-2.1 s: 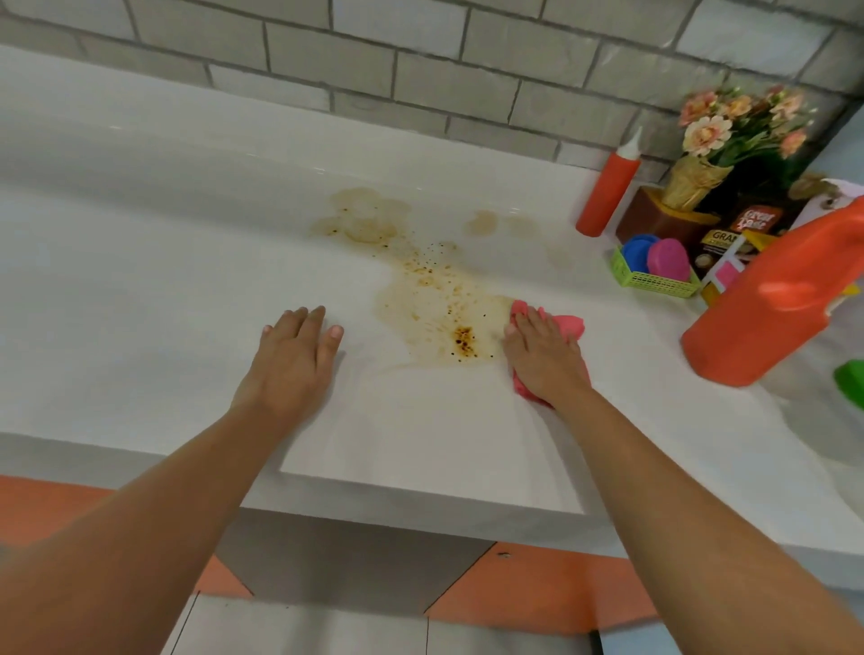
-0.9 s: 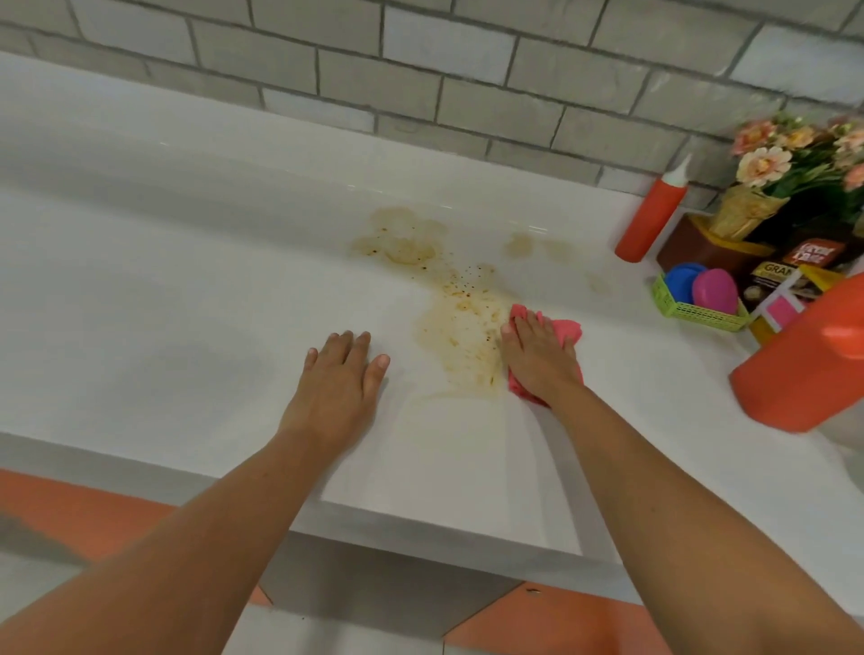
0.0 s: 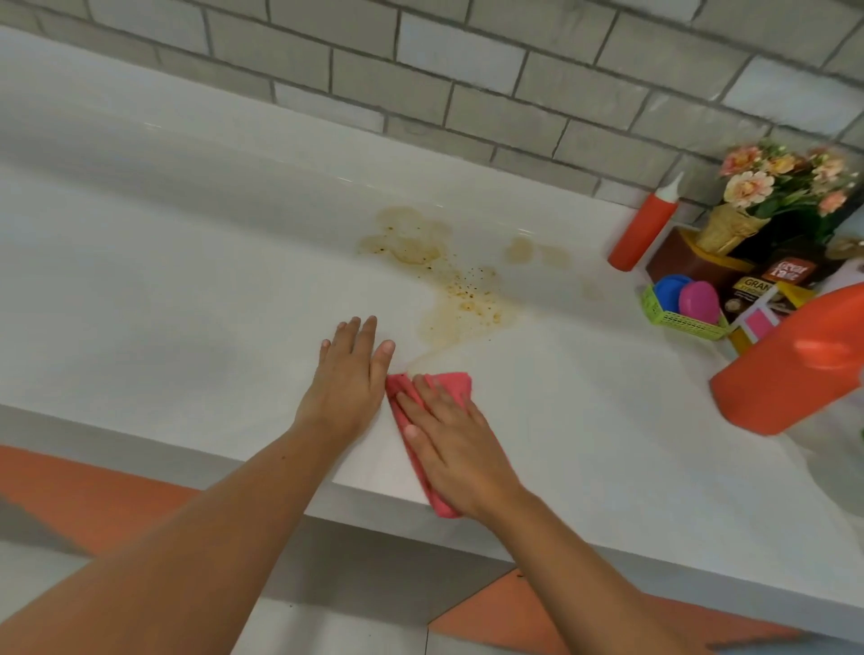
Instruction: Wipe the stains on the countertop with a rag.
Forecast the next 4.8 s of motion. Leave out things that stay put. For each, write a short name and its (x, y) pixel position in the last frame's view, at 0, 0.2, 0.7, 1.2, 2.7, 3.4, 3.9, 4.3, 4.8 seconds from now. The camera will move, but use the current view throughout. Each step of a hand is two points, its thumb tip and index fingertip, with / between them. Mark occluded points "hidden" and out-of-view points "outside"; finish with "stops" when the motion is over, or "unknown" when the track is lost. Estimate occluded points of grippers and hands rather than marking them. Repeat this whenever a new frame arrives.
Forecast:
pink rag: (436, 435) (510, 380) (457, 432) (360, 421) (441, 382) (489, 379) (571, 341) (545, 356) (557, 358)
left hand: (384, 344)/(370, 316) (377, 335)/(366, 308) (321, 317)/(329, 298) (276, 323)/(283, 303) (229, 311)/(248, 293) (330, 283)/(354, 294) (373, 263)/(379, 274) (381, 268)/(382, 278) (384, 267)/(379, 279)
right hand: (404, 421)/(393, 375) (494, 359)/(487, 331) (445, 401)/(442, 366) (326, 397)/(320, 358) (434, 372)/(418, 329) (469, 355)/(476, 327) (555, 321)/(572, 310) (528, 330)/(542, 317) (551, 337)/(551, 321)

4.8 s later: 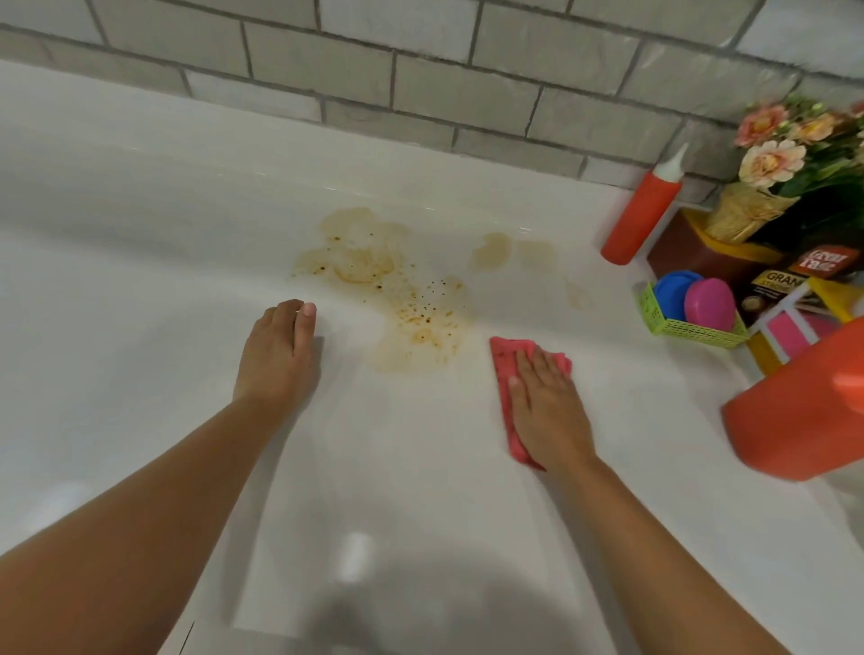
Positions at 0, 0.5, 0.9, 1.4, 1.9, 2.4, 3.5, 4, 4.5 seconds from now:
pink rag: (531, 396) (550, 375) (574, 301) (578, 285) (560, 285) (535, 264) (496, 268) (511, 267) (507, 278)
left hand: (303, 306)/(307, 314) (345, 302)/(332, 299) (351, 303)/(335, 300) (350, 302)/(335, 300) (355, 302)/(336, 299) (355, 296)/(338, 297) (358, 300)/(336, 295) (361, 299)/(335, 297) (353, 304)/(334, 299)
right hand: (520, 374)/(525, 346) (543, 355)/(541, 332) (559, 280)/(578, 271) (563, 267)/(583, 256) (554, 273)/(558, 253) (529, 247)/(535, 235) (482, 256)/(476, 238) (492, 254)/(492, 237) (488, 263)/(496, 243)

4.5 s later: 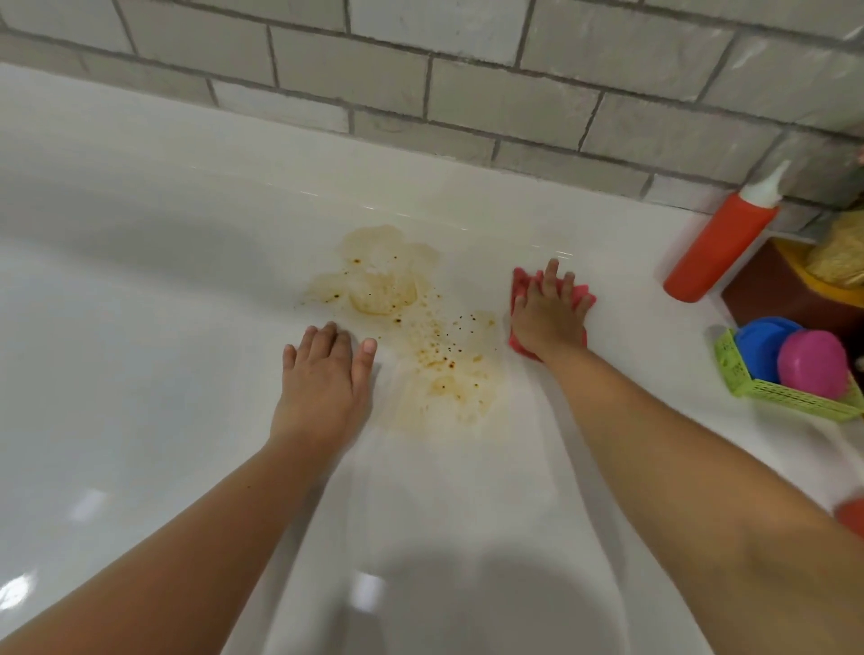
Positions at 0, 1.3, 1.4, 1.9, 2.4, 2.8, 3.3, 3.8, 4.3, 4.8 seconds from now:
pink rag: (548, 313) (474, 444) (479, 430) (509, 285) (465, 424) (493, 327) (479, 371) (390, 476) (178, 653) (123, 522)
left hand: (362, 345)/(345, 332) (364, 345)/(340, 331) (364, 344)/(342, 332) (363, 345)/(345, 326) (363, 341)/(343, 328) (330, 325)/(340, 314) (188, 356)/(230, 339) (179, 381)/(225, 393) outside/(35, 437) outside
right hand: (527, 296)/(538, 272) (417, 421)/(446, 368) (427, 393)/(456, 356) (477, 263)/(492, 252) (410, 402)/(431, 355) (457, 302)/(471, 286) (442, 347)/(450, 320) (363, 451)/(353, 410) outside/(122, 554) (74, 512)/(59, 436)

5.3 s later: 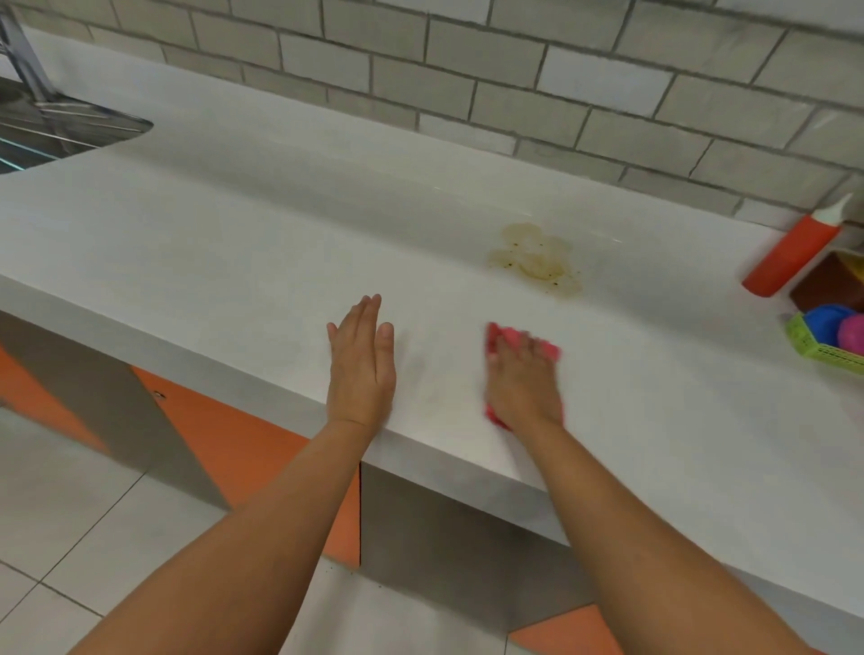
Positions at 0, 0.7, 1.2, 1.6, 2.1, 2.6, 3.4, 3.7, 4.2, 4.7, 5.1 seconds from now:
pink rag: (521, 374) (572, 360) (637, 334) (602, 293) (619, 266) (587, 278) (573, 278) (569, 269) (576, 260) (544, 292) (548, 263)
left hand: (381, 324)/(373, 294) (399, 319)/(387, 296) (478, 264)/(471, 256) (475, 226)/(466, 224) (477, 222)/(469, 226) (480, 224)/(473, 228) (479, 222)/(472, 229) (478, 222)/(474, 230) (478, 221)/(470, 224) stops
right hand: (501, 365)/(501, 321) (545, 332)/(557, 314) (625, 316)/(624, 299) (585, 273)/(591, 264) (611, 249)/(612, 245) (576, 262)/(575, 250) (561, 257)/(554, 255) (554, 248)/(549, 249) (564, 246)/(559, 236) (542, 281)/(510, 272) (536, 245)/(530, 244)

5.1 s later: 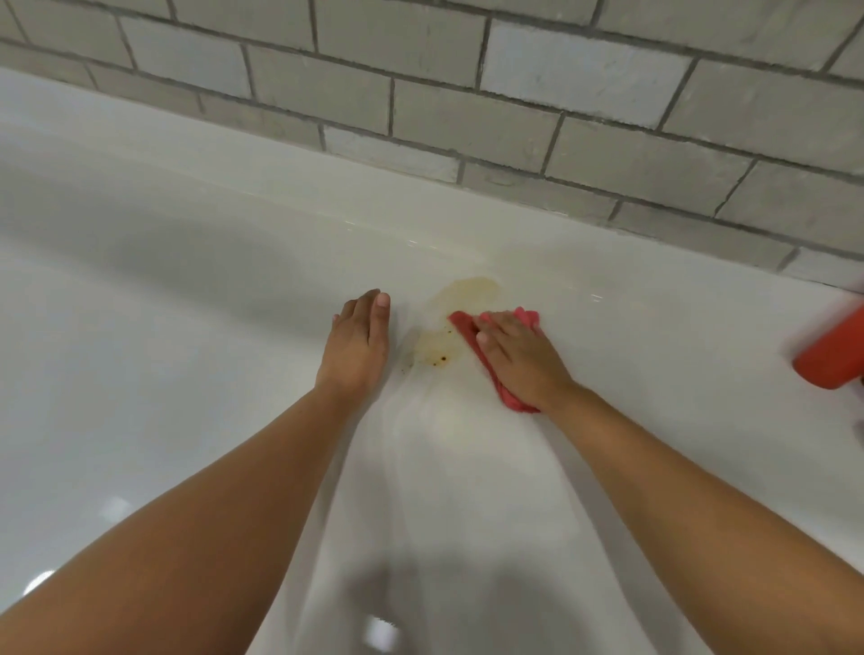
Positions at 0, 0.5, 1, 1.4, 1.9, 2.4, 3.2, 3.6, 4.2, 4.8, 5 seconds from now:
pink rag: (502, 352) (445, 464) (487, 425) (496, 382) (539, 333) (453, 372) (434, 422) (424, 352) (429, 425) (429, 427) (277, 563)
left hand: (376, 296)/(383, 292) (342, 287)/(354, 278) (331, 310)/(346, 305) (338, 310)/(347, 300) (344, 311)/(348, 299) (345, 311)/(348, 302) (340, 309)/(345, 298) (339, 307)/(343, 295) (340, 309)/(347, 301) (221, 346)/(260, 325) (210, 394)/(255, 368)
right hand: (481, 330)/(479, 317) (462, 414)/(450, 361) (521, 432)/(480, 406) (483, 363)/(523, 356) (526, 326)/(540, 304) (442, 360)/(435, 328) (422, 414)/(408, 379) (408, 334)/(412, 313) (413, 404)/(427, 374) (405, 410)/(434, 380) (240, 561)/(274, 485)

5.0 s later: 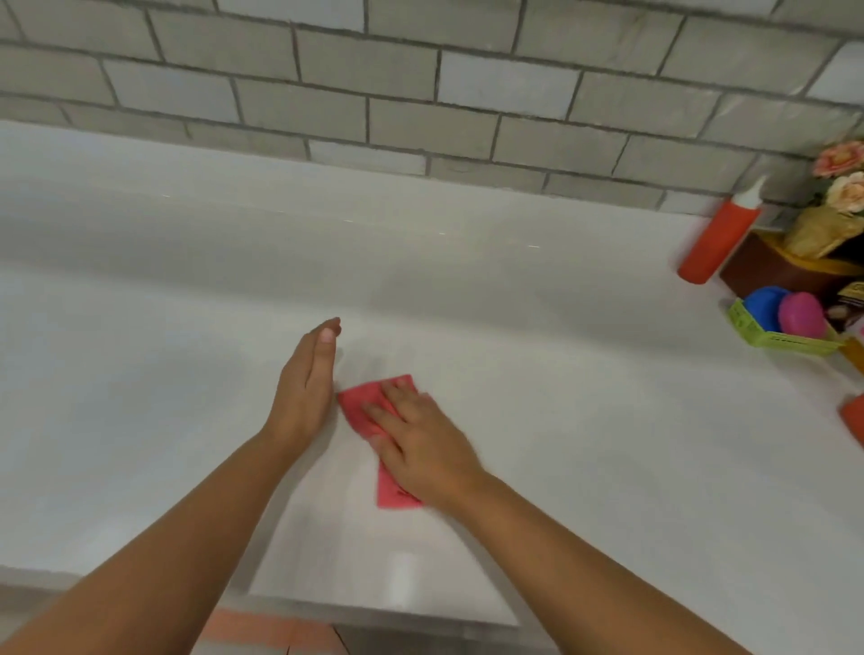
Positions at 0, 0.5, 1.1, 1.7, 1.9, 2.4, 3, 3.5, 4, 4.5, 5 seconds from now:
pink rag: (390, 435) (425, 459) (576, 533) (581, 529) (672, 502) (501, 448) (471, 340) (499, 279) (535, 279) (386, 286) (360, 240)
left hand: (325, 331)/(338, 318) (357, 378)/(365, 358) (457, 455)/(446, 419) (468, 462)/(450, 426) (454, 447)/(441, 413) (430, 346)/(426, 332) (389, 272)/(385, 267) (335, 263)/(335, 272) (332, 260)/(328, 261) (281, 232)/(282, 234) (230, 234)/(240, 236)
right hand: (375, 428)/(367, 396) (414, 438)/(419, 403) (567, 510)/(560, 464) (575, 517)/(571, 463) (662, 483)/(653, 444) (498, 432)/(494, 396) (463, 324)/(464, 314) (487, 275)/(499, 256) (519, 276)/(534, 262) (374, 272)/(374, 263) (333, 244)/(368, 218)

